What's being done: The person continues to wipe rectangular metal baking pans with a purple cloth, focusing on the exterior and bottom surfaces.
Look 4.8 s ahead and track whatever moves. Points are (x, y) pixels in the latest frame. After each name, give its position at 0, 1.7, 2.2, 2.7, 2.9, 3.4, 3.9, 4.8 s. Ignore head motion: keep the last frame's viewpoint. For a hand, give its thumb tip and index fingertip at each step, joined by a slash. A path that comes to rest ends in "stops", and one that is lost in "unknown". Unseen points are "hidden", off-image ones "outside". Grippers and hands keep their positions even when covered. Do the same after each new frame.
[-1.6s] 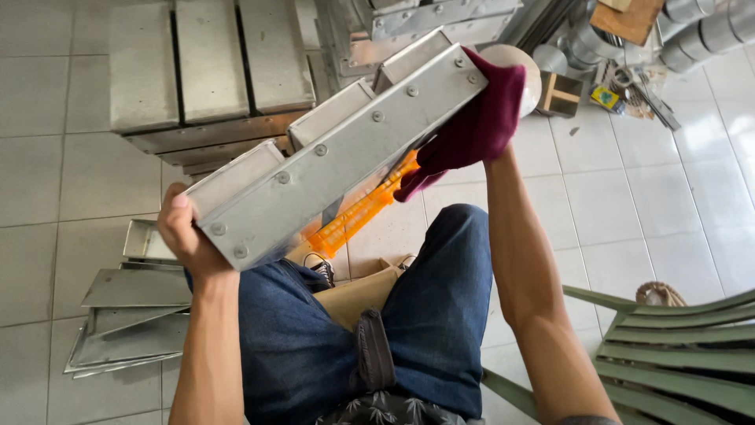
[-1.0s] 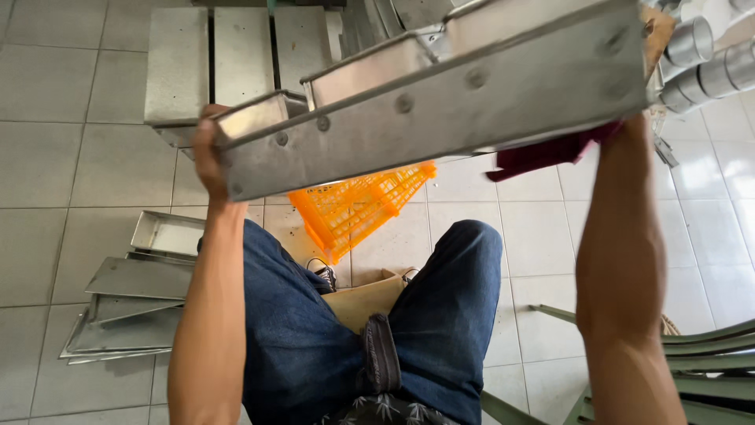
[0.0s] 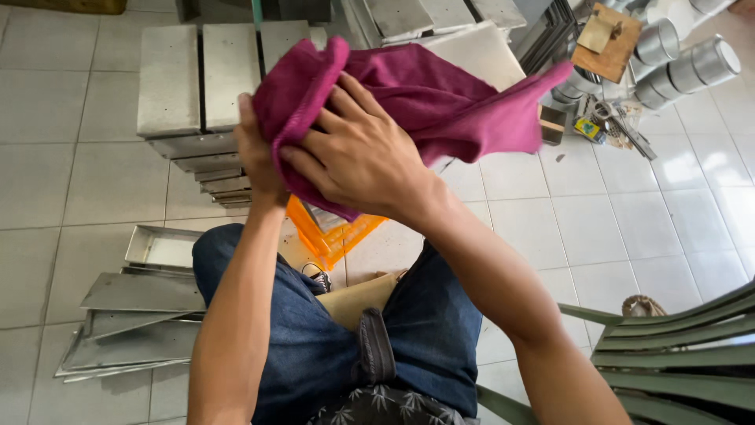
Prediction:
triple metal loaf pan: (442, 71) (351, 127) (334, 156) (342, 138) (427, 75) (343, 118) (359, 112) (374, 117)
purple cloth: (395, 100) (470, 104) (339, 126) (407, 84) (345, 115) (386, 103) (440, 114) (495, 63)
left hand: (250, 108)/(282, 139) (253, 104)/(280, 148) (268, 104)/(283, 119) (268, 103)/(287, 143) (260, 101)/(289, 136) (251, 101)/(280, 130) (247, 108)/(278, 135) (249, 117)/(274, 158)
right hand: (288, 161)/(304, 153) (520, 20)/(515, 46) (367, 99)/(357, 56) (406, 133)/(393, 115) (324, 198)/(318, 163) (349, 182)/(372, 159) (393, 152)/(393, 147) (512, 36)/(517, 59)

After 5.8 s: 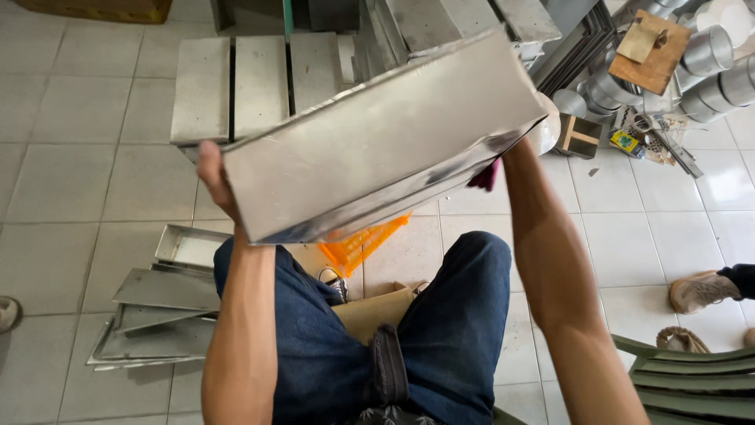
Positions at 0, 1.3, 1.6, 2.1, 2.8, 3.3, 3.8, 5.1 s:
triple metal loaf pan: (383, 148) (446, 123) (417, 115) (433, 133) (358, 160) (389, 156) (369, 165) (384, 165)
purple cloth: (485, 176) (335, 183) (319, 175) (339, 158) (416, 180) (364, 161) (374, 128) (491, 99)
left hand: (209, 153)/(261, 166) (306, 175)/(297, 151) (258, 169)/(272, 157) (260, 173)/(295, 196) (254, 171)/(292, 188) (257, 169)/(259, 164) (250, 169)/(279, 185) (253, 176)/(279, 201)
right hand: (514, 100)/(493, 55) (317, 197)/(310, 188) (428, 131)/(404, 139) (322, 118)/(304, 119) (457, 145)/(458, 130) (396, 164)/(376, 156) (376, 139)/(375, 123) (511, 78)/(513, 70)

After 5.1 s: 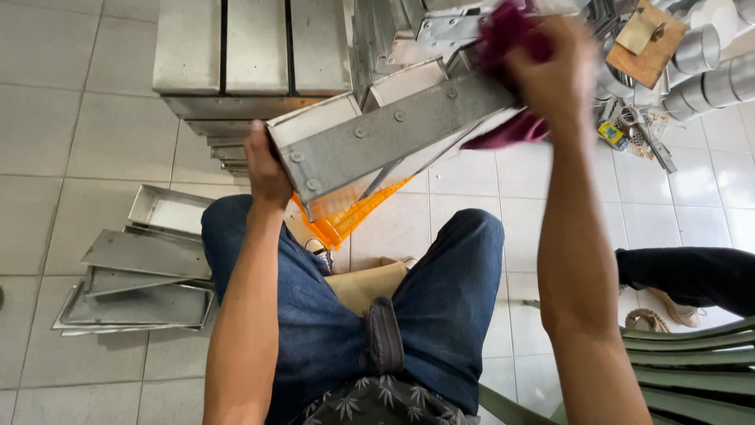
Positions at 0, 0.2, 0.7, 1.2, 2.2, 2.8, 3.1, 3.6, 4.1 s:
triple metal loaf pan: (395, 128) (384, 135) (388, 123) (407, 110) (379, 162) (375, 154) (378, 157) (375, 165) (470, 151)
purple cloth: (513, 65) (474, 64) (473, 53) (554, 54) (479, 124) (462, 113) (469, 107) (470, 116) hidden
left hand: (254, 127)/(280, 158) (251, 125)/(278, 156) (253, 126)/(288, 159) (251, 131)/(273, 160) (326, 283)/(313, 272) (360, 267)/(340, 255) (300, 198)/(263, 183) (294, 203)/(277, 198) (318, 218)/(314, 204)
right hand: (537, 43)/(541, 35) (477, 64)/(491, 67) (462, 62)/(476, 61) (571, 18)/(575, 14) (492, 159)/(491, 133) (465, 139)/(475, 120) (474, 130)/(484, 115) (464, 142)/(478, 129) (584, 122)/(555, 88)

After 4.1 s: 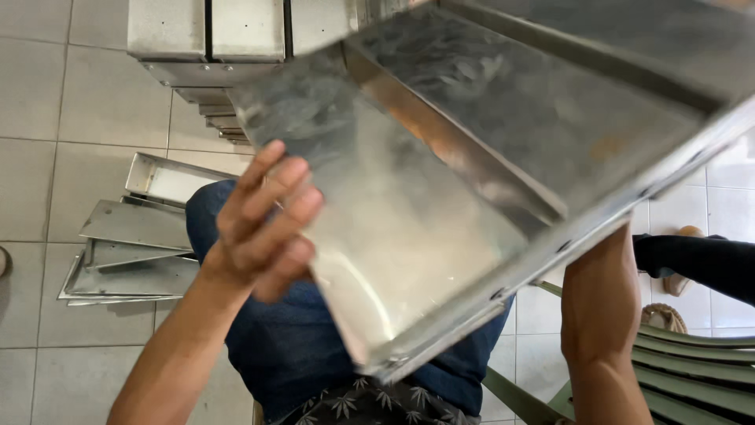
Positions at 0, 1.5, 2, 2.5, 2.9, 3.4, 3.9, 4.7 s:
triple metal loaf pan: (495, 159) (391, 170) (299, 104) (218, 127) outside outside (110, 269) (72, 411)
purple cloth: hidden hidden (616, 54) (552, 135) (429, 142) (339, 132) (341, 149) (345, 156)
left hand: (307, 248)/(298, 242) (215, 202)/(249, 186) (154, 182)/(117, 132) (82, 213)/(79, 188) outside outside (79, 353)/(78, 360) outside

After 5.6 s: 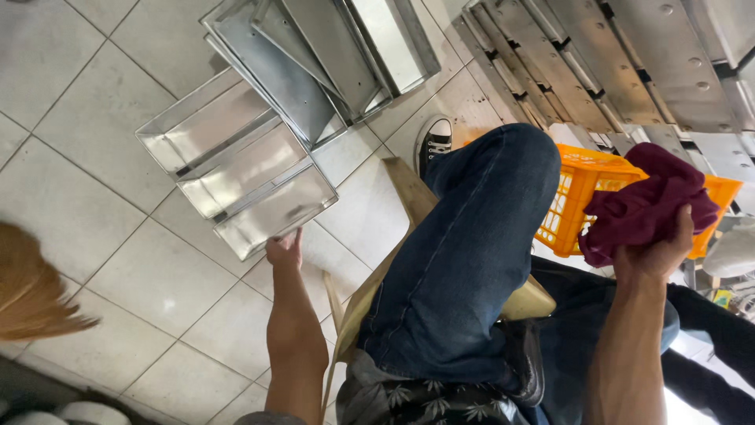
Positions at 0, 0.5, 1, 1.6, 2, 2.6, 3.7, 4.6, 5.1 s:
triple metal loaf pan: (239, 168) (275, 184) stops
purple cloth: (649, 207) (656, 221) (714, 292) outside (749, 292) (692, 258) (752, 276) outside outside
orange plastic crate: (596, 201) (596, 201) (596, 201) (676, 207) (718, 248) outside stops
left hand: (301, 232)/(283, 244) (294, 235)/(288, 232) (398, 154)/(404, 142) (645, 235)/(599, 186) (601, 199)/(603, 150) (654, 240)/(678, 205) outside outside outside
right hand: (687, 215)/(665, 190) (712, 241)/(682, 207) outside outside (753, 336)/(747, 318) (704, 295)/(688, 282) outside outside outside

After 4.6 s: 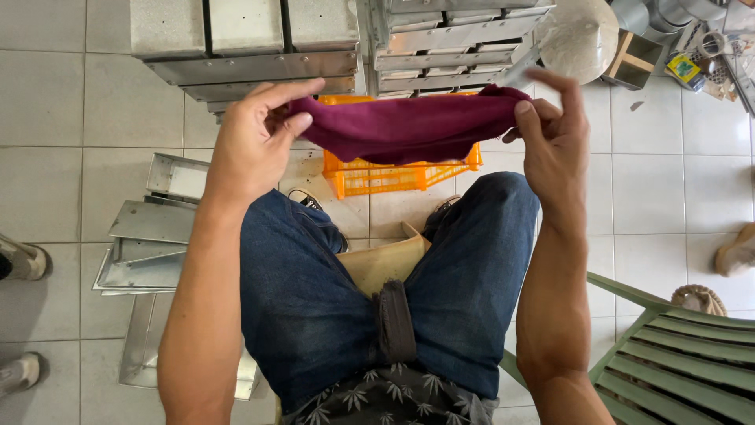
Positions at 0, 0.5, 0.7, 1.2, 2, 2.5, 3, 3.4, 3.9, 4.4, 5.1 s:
purple cloth: (407, 126) (409, 103) (428, 114) (393, 126) (418, 128) (411, 140) (420, 117) (438, 104) (417, 91) (406, 134) (409, 129)
left hand: (310, 129)/(322, 86) (289, 98)/(305, 73) (296, 85)/(295, 73) (282, 68)/(295, 73) (392, 115)/(385, 118) (404, 141)/(413, 101) (401, 100)/(380, 91) (408, 100)/(392, 82) (394, 64)/(396, 54) (375, 177)/(376, 171) (405, 121)/(381, 118)
right hand: (523, 110)/(532, 85) (547, 115)/(556, 98) (558, 98)/(579, 104) (551, 106)/(552, 123) (470, 109)/(477, 98) (453, 143)/(448, 124) (500, 109)/(488, 79) (516, 102)/(494, 77) (476, 61)/(461, 44) (434, 175)/(432, 165) (406, 179)/(415, 162)

